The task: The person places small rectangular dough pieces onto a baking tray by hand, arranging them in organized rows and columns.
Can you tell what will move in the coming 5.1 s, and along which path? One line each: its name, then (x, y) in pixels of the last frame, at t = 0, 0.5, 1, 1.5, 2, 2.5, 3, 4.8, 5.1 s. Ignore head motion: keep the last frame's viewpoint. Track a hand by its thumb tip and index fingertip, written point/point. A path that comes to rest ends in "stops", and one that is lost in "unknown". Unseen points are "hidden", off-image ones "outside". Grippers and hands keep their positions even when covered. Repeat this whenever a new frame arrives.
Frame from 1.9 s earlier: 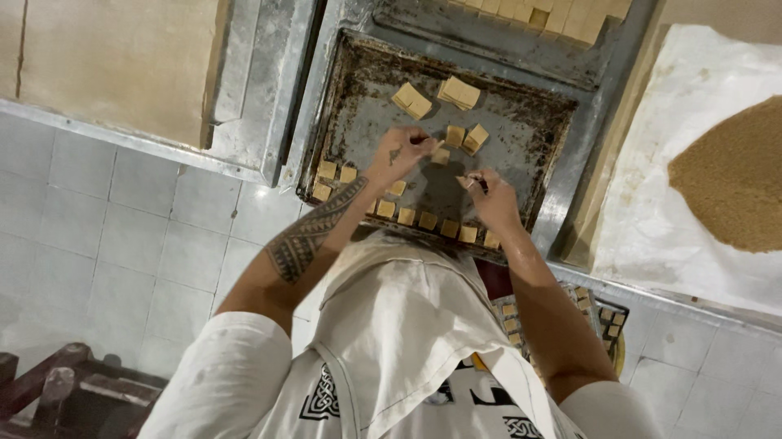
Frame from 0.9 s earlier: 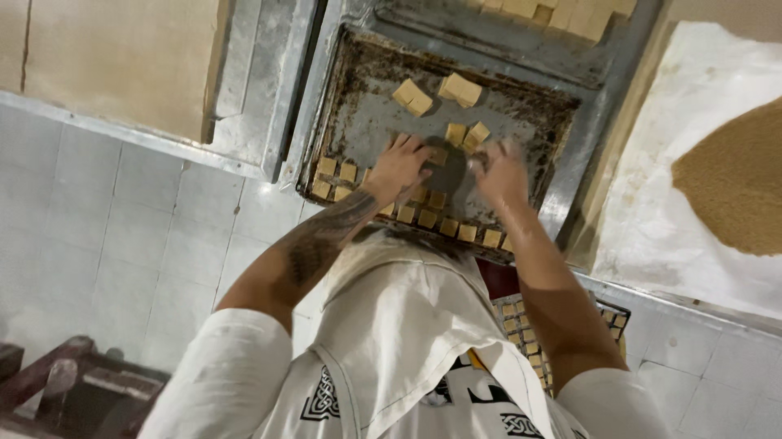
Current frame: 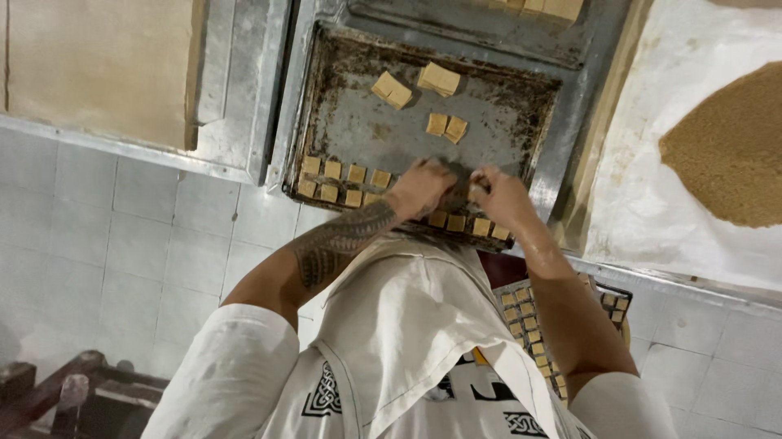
square dough piece: hidden hidden hidden hidden hidden (502, 147) (527, 173) (482, 211) (482, 211)
square dough piece: hidden hidden hidden hidden hidden hidden hidden (486, 156) (463, 166)
left hand: (440, 197)/(449, 182) (436, 201)/(444, 178) (400, 168)/(402, 149) (422, 131)/(433, 113) (429, 128)/(437, 115) (455, 140)/(444, 139) (473, 182)/(465, 175) (454, 122)/(464, 97) (428, 137)/(435, 124)
right hand: (472, 190)/(477, 178) (464, 209)/(472, 183) (458, 172)/(464, 155) (461, 130)/(462, 112) (467, 130)/(468, 113) (506, 144)/(517, 132) (516, 178)/(520, 177) (488, 153)/(502, 144) (472, 170)/(477, 157)

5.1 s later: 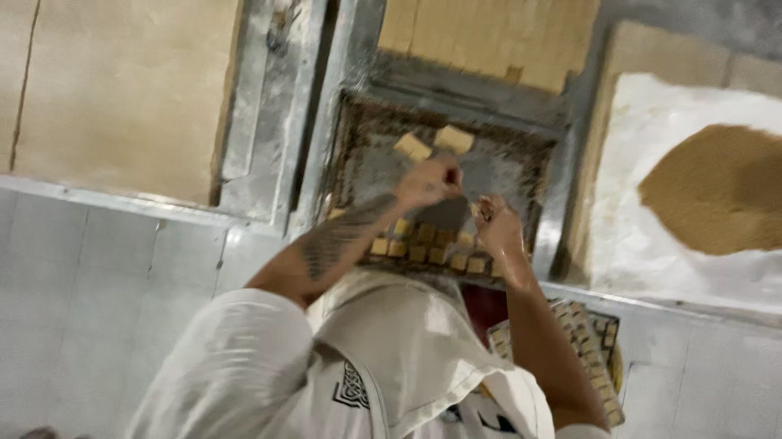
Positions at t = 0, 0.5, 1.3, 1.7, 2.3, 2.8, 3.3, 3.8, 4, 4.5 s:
square dough piece: (452, 178) (358, 179) hidden hidden hidden hidden hidden hidden hidden (362, 186)
square dough piece: (477, 210) (374, 187) (373, 192) stops
square dough piece: hidden hidden hidden hidden hidden (417, 198) (407, 205) (399, 196) stops
left hand: (446, 184)/(450, 173) (368, 185)/(373, 178) (363, 207)/(365, 189) (400, 167)/(418, 149) (403, 164)/(412, 146) (388, 216)/(393, 190) (378, 213)/(382, 186) (373, 206)/(383, 185) (397, 204)/(402, 182) (439, 187)/(444, 173)
right hand: (481, 213)/(484, 202) (395, 194)/(393, 184) (395, 213)/(398, 191) (465, 195)/(473, 176) (435, 167)/(439, 152) (416, 214)/(419, 195) (410, 219)/(414, 194) (415, 219)/(423, 193) (427, 214)/(436, 192) (470, 189)/(473, 181)

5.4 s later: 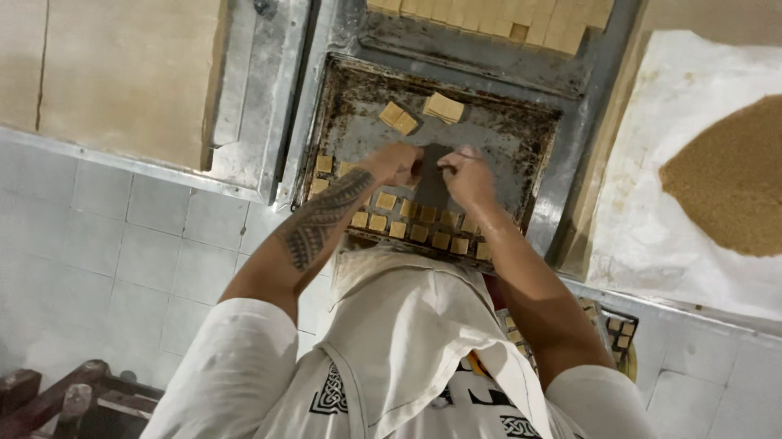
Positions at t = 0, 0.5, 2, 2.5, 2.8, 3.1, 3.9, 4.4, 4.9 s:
square dough piece: (445, 169) hidden (422, 184) stops
square dough piece: hidden hidden (463, 144) (478, 162) (475, 155) (484, 171) (463, 197) stops
square dough piece: hidden hidden hidden hidden hidden (469, 166) (469, 166) (466, 163) (471, 200)
left hand: (404, 175)/(409, 163) (401, 187)/(408, 162) (406, 114)/(409, 110) (446, 147)/(444, 147) (457, 151)/(450, 155) (452, 140)/(439, 149) (432, 202)/(438, 177) (397, 169)/(396, 154) (428, 207)/(432, 182)
right hand: (446, 174)/(443, 165) (431, 191)/(434, 168) (471, 146)/(473, 150) (487, 161)/(487, 163) (486, 155)/(485, 151) (485, 170)/(486, 170) (458, 210)/(467, 185) (464, 170)/(478, 155) (472, 202)/(475, 191)

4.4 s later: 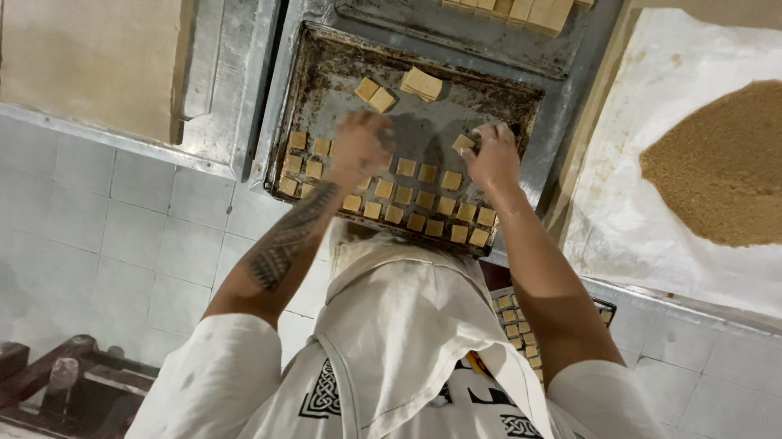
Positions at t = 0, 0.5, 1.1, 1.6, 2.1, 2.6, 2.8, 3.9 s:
square dough piece: (463, 144) (468, 183) hidden hidden (487, 175) stops
square dough piece: hidden hidden hidden hidden (477, 116) (517, 181) (519, 185) (544, 196)
square dough piece: hidden hidden hidden hidden hidden (380, 97) (378, 117) (392, 132)
left hand: (391, 149)/(391, 132) (422, 190)/(427, 163) (432, 174)/(444, 149) (389, 95)/(406, 78) (390, 98)/(406, 80) (375, 93)/(372, 90) (375, 110)/(373, 108) (382, 129)/(385, 133)
right hand: (461, 152)/(476, 136) (468, 186)/(472, 173) (461, 167)/(473, 150) (415, 114)/(426, 92) (492, 126)/(494, 119) (526, 185)/(530, 171) (522, 189)/(531, 168) (408, 131)/(411, 139)

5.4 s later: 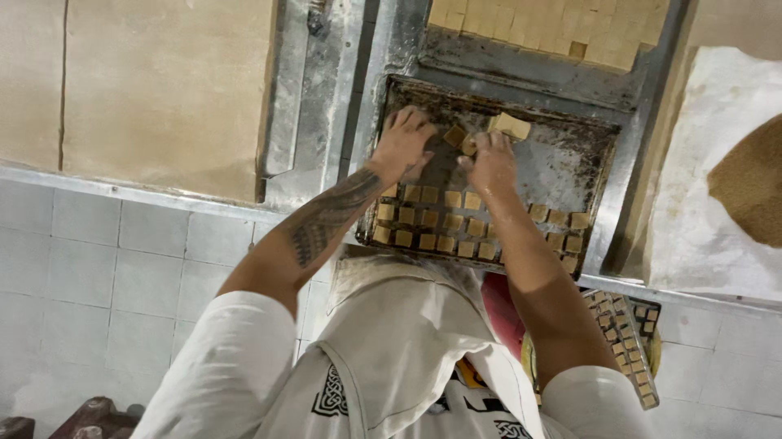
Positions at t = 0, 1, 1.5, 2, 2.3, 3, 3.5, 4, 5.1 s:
square dough piece: hidden hidden hidden hidden hidden (518, 170) (509, 175) (474, 176) (474, 176)
left hand: (426, 156)/(433, 131) (431, 144)/(421, 135) (417, 170)/(429, 148) (429, 172)/(428, 147) (445, 140)/(448, 120) (459, 155)/(457, 148) (455, 175)/(458, 153) (450, 159)/(453, 138) (465, 119)/(468, 111)
right hand: (464, 159)/(477, 142) (491, 144)/(498, 137) (453, 185)/(463, 165) (464, 166)/(476, 146) (475, 156)/(473, 128) (503, 171)/(510, 163) (487, 186)/(493, 161) (488, 153)/(497, 132) (510, 122)/(514, 116)

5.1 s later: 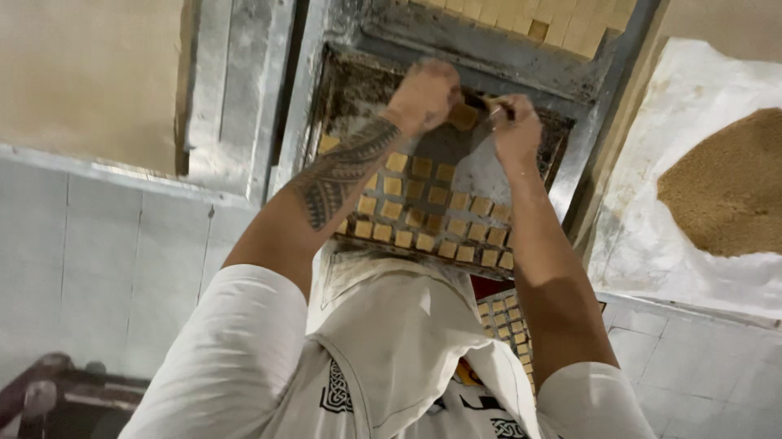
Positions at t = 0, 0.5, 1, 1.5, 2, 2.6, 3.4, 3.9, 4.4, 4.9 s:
square dough piece: (492, 105) (473, 163) (472, 172) (472, 180) (472, 180) (472, 180) (472, 180) (472, 180) hidden hidden
square dough piece: hidden hidden hidden hidden (494, 107) (567, 187) (494, 182) (425, 178) stops
square dough piece: hidden hidden hidden hidden (498, 130) (494, 167) (511, 192) stops
square dough piece: hidden hidden hidden hidden hidden hidden hidden (492, 112) (382, 134) (380, 133)
left hand: (447, 105)/(451, 97) (440, 153)/(444, 148) (440, 168)/(449, 144) (428, 104)/(447, 87) (456, 124)/(458, 114) (478, 170)/(493, 154) (441, 117)/(453, 102) (449, 109)/(446, 100) (355, 128)/(358, 114) (351, 138)/(358, 111)
right hand: (493, 112)/(497, 105) (478, 171)/(486, 148) (474, 175)/(483, 151) (465, 119)/(473, 90) (503, 136)/(515, 127) (517, 188)/(525, 164) (466, 131)/(474, 110) (493, 115)/(499, 112) (383, 134)/(387, 125) (388, 140)/(394, 112)

